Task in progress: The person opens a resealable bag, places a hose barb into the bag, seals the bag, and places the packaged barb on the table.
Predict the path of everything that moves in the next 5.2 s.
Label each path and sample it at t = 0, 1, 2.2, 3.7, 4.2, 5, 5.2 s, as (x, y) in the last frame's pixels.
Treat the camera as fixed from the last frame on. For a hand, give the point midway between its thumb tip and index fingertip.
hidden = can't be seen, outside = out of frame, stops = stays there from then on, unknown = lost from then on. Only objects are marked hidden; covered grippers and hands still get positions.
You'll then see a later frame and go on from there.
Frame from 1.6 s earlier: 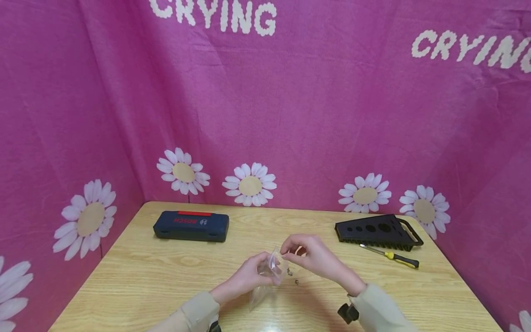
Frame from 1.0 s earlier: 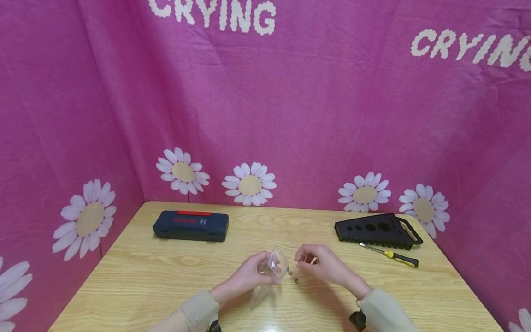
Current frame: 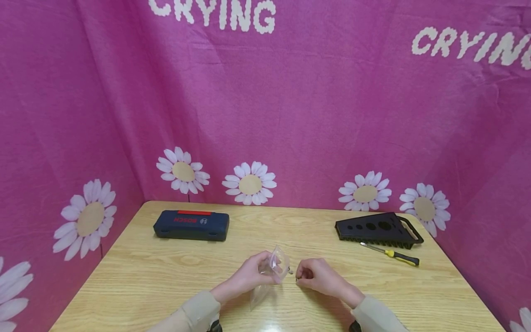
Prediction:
small metal hose barb: (297, 280) (299, 268) (288, 252) hidden hidden hidden hidden
small metal hose barb: (291, 272) (291, 272) (291, 272) (291, 272) (295, 263) (283, 252) hidden
right hand: (300, 275) (301, 262) (291, 248) (294, 267) (298, 258) (287, 247) (287, 246)

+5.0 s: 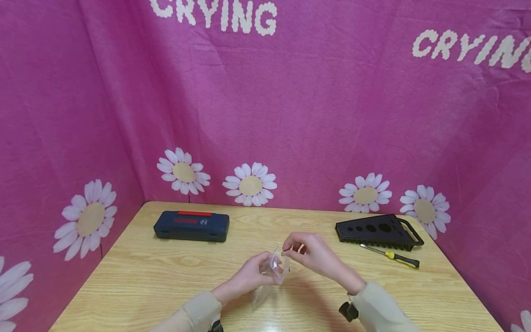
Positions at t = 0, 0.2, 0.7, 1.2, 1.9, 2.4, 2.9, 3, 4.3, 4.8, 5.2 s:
right hand: (288, 248) (287, 247) (295, 252) (293, 264) (293, 267) (294, 268) (296, 264) (297, 263) (286, 248) (290, 250) (291, 253)

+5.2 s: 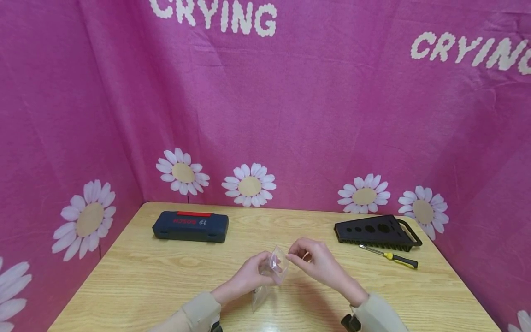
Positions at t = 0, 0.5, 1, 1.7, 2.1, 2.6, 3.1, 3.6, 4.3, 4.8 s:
clear resealable plastic bag: (271, 276) (272, 276) (274, 278) (272, 278) (273, 277) (279, 272) (280, 269) stops
left hand: (283, 266) (284, 265) (283, 256) (276, 247) (275, 244) (276, 245) (272, 241) stops
right hand: (290, 253) (293, 257) (295, 253) (292, 254) (292, 256) (297, 247) (300, 246) (301, 243) (298, 241) (296, 242)

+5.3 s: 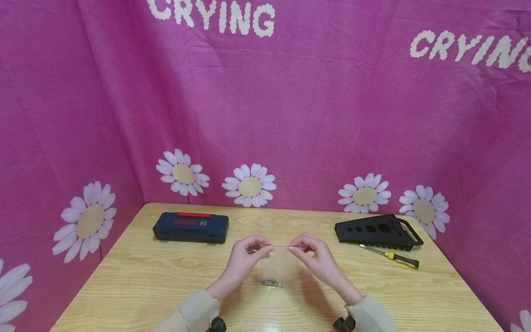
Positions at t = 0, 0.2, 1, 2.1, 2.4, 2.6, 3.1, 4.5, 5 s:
right hand: (291, 244) (292, 243) (286, 244) (284, 244) (287, 246) (290, 245) (297, 249) (295, 250) (296, 254)

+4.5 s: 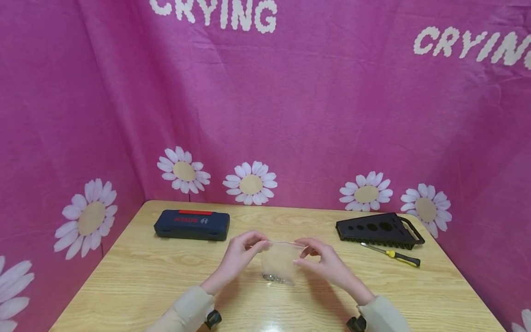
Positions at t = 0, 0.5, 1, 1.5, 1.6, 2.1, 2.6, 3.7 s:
clear resealable plastic bag: (281, 262) (283, 259) (282, 258) (279, 269) (280, 274) (275, 279) (275, 273) (284, 271)
right hand: (296, 248) (297, 252) (293, 267) (295, 284) (296, 292) (298, 298) (298, 294) (306, 288)

